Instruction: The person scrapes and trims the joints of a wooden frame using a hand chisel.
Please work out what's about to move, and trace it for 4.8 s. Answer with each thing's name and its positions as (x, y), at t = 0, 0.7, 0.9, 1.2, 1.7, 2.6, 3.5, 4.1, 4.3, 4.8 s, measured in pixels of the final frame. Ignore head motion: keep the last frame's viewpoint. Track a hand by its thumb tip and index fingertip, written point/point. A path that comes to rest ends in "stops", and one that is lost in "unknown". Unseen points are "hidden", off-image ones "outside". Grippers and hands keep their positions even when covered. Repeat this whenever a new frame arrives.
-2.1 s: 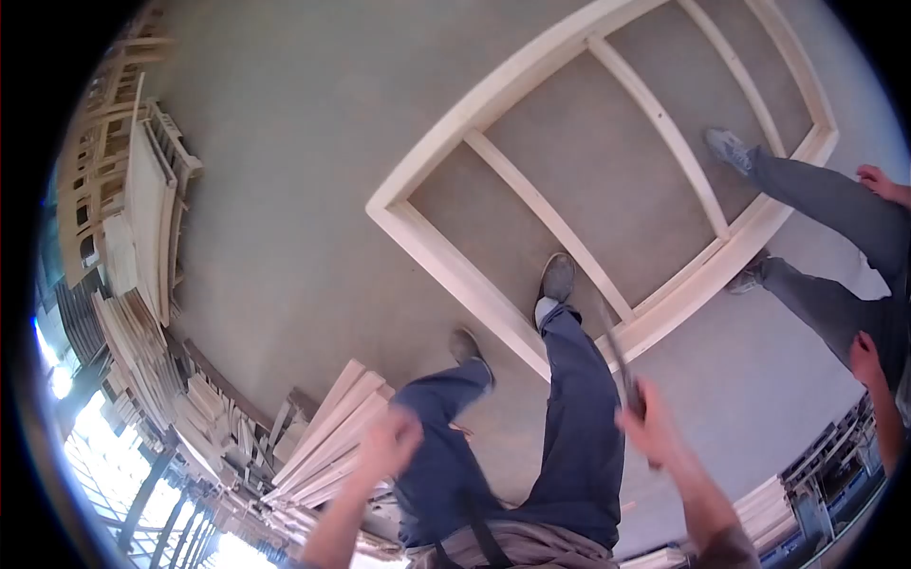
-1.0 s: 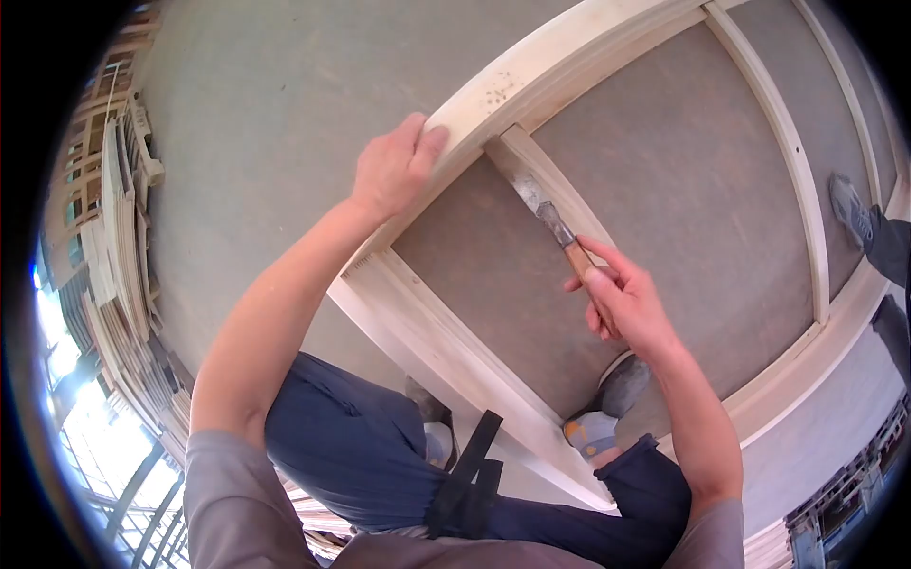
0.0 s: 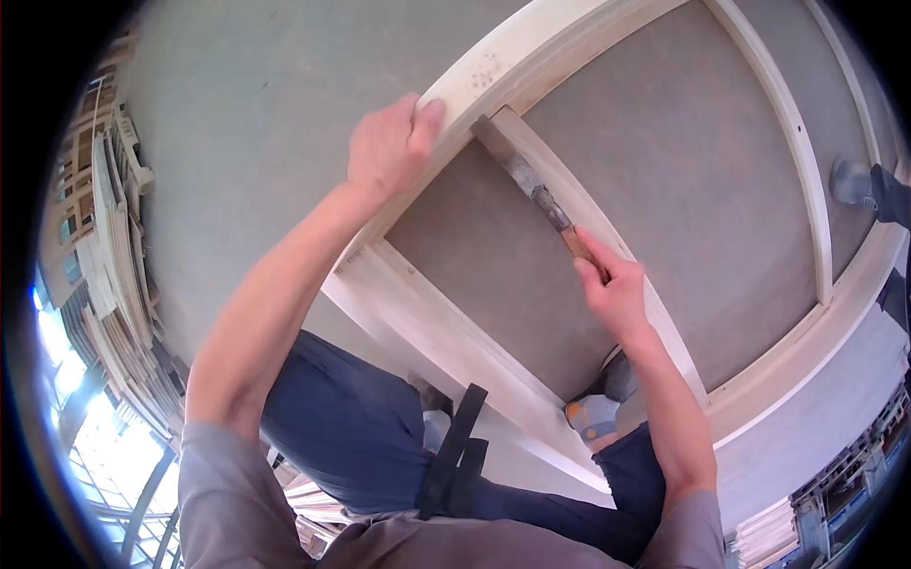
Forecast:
wooden-handled chisel: (541, 195) (562, 183) (557, 180) (564, 178) (586, 181) (585, 170) (601, 163) (601, 149) (605, 146) (615, 155)
left hand: (437, 104)/(417, 128) (438, 109)/(424, 108) (440, 110)/(422, 116) (446, 109)/(422, 120) (443, 113)/(421, 122) (453, 114)/(428, 122) (457, 123)/(431, 107) (475, 119)/(445, 97) stops
right hand: (582, 264)/(579, 228) (605, 256)/(598, 222) (601, 254)/(594, 220) (609, 251)/(603, 217) (622, 258)/(621, 223) (627, 239)/(622, 206) (645, 235)/(637, 203) (655, 215)/(641, 187) (655, 213)/(643, 181) (650, 229)/(651, 195)

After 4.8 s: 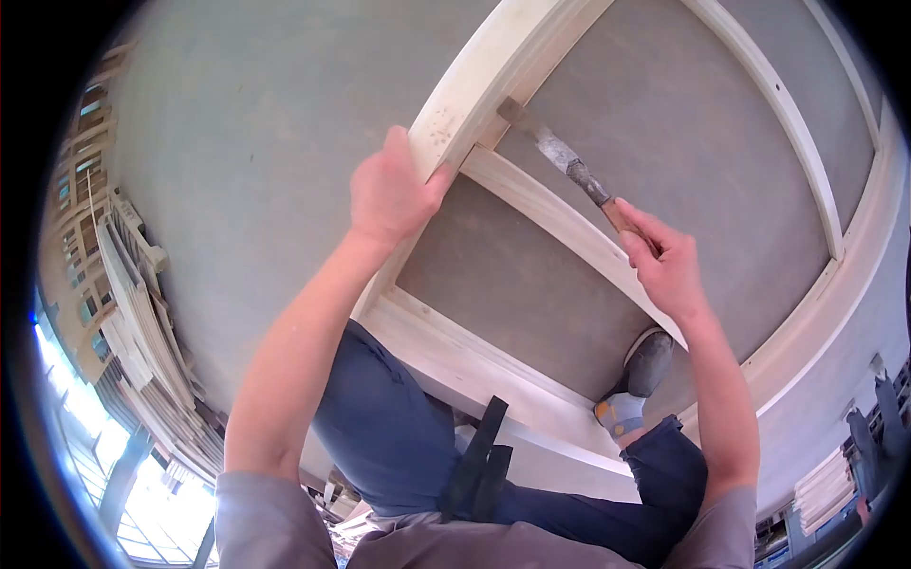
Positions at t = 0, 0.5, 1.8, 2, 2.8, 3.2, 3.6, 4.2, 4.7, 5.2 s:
wooden-handled chisel: (578, 171) (580, 162) (593, 144) (594, 155) (605, 135) (606, 128) (600, 146) (619, 121) (615, 124) (627, 112)
left hand: (444, 167)/(409, 157) (444, 166)/(411, 154) (451, 167)/(419, 155) (449, 166)/(418, 154) (451, 167)/(418, 155) (452, 164)/(418, 150) (446, 164)/(414, 152) (459, 148)/(428, 133) (485, 105)/(453, 91) (487, 106)/(456, 91)
right hand: (626, 236)/(622, 202) (634, 224)/(622, 195) (652, 204)/(639, 178) (647, 212)/(636, 186) (666, 192)/(649, 169) (669, 186)/(651, 164) (652, 209)/(643, 180) (675, 178)/(658, 153) (672, 185)/(659, 154) (684, 167)/(667, 142)

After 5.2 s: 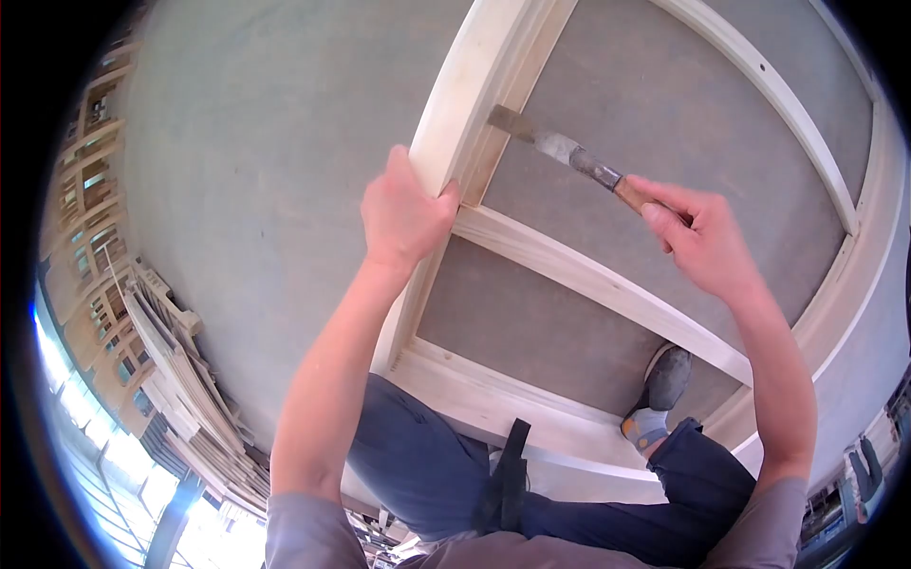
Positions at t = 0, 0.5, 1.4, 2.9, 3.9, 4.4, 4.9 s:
wooden-handled chisel: (582, 161) (582, 156) (593, 142) (608, 131) (627, 102) (651, 36) (648, 13)
left hand: (448, 181)/(416, 172) (449, 182)/(418, 174) (454, 179)/(422, 170) (448, 183)/(420, 172) (628, 113)/(629, 94) (693, 55)/(656, 52) (687, 21)/(643, 27)
right hand: (649, 210)/(630, 183) (649, 210)/(632, 179) (662, 194)/(645, 166) (672, 182)/(658, 157) (643, 170)/(655, 142) (677, 97)/(674, 73) (676, 66)/(673, 39)

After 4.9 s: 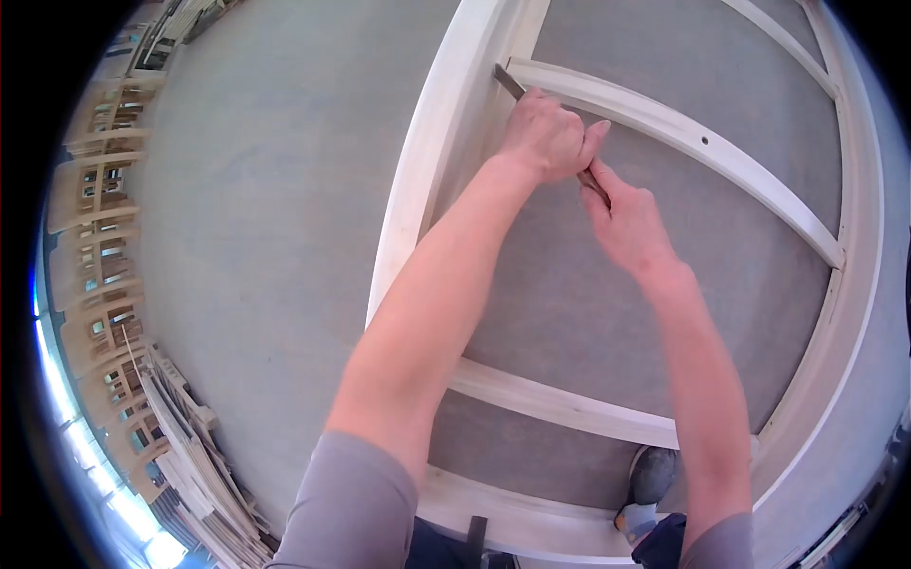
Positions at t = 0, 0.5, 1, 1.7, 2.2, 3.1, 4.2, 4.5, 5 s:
wooden-handled chisel: (557, 137) (526, 252) (492, 359) (469, 451) (481, 361) (480, 380) (481, 416) (477, 413) (471, 387)
left hand: (600, 129)/(559, 150) (564, 238)/(534, 259) (524, 349)/(504, 363) (491, 445)/(478, 452) (512, 368)/(492, 374) (511, 389)/(493, 396) (501, 395)/(486, 408) (495, 383)/(483, 399) (400, 377)/(370, 351)
right hand: (588, 193)/(583, 161) (565, 313)/(559, 273) (527, 409)/(523, 371) (504, 484)/(496, 459) (509, 421)/(508, 390) (506, 439)/(508, 411) (530, 465)/(528, 434) (524, 458)/(522, 427) (532, 435)/(523, 402)

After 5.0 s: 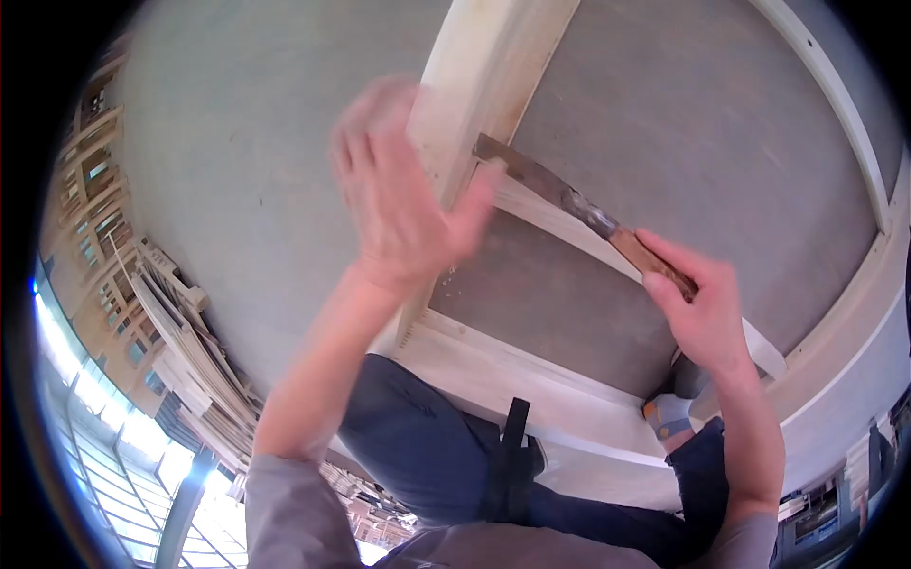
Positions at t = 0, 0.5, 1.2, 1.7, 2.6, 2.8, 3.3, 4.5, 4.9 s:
wooden-handled chisel: (575, 202) (585, 215) (575, 217) (576, 204) (538, 274) (533, 273) (546, 286) (573, 247) (594, 196)
left hand: (499, 161)/(462, 111) (467, 141)/(426, 127) (467, 149)/(425, 138) (461, 145)/(420, 136) (468, 145)/(427, 137) (469, 146)/(425, 139) (469, 146)/(423, 138) (471, 147)/(423, 140) (499, 197)/(504, 165)
right hand: (653, 277)/(645, 231) (654, 293)/(645, 253) (643, 299)/(638, 253) (649, 275)/(634, 239) (601, 348)/(586, 312) (592, 347)/(577, 310) (599, 337)/(593, 299) (632, 304)/(616, 279) (618, 284)/(634, 247)

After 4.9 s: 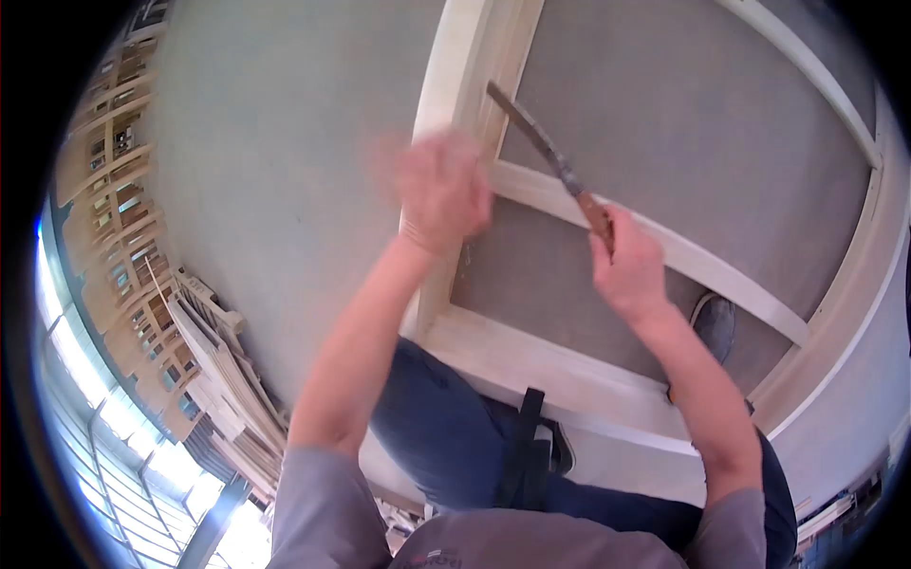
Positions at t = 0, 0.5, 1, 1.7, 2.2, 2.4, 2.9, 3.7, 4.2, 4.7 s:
wooden-handled chisel: (559, 165) (530, 259) (830, 247) (716, 22) outside outside outside outside outside outside
left hand: (479, 171)/(477, 143) (513, 265)/(522, 253) (413, 268)/(390, 246) (412, 251)/(390, 229) (475, 24)/(445, 22) (478, 16)/(448, 11) outside stops
right hand: (597, 239)/(601, 201) (569, 312)/(557, 271) (836, 399)/(843, 375) (806, 147)/(782, 102) outside outside outside outside outside outside

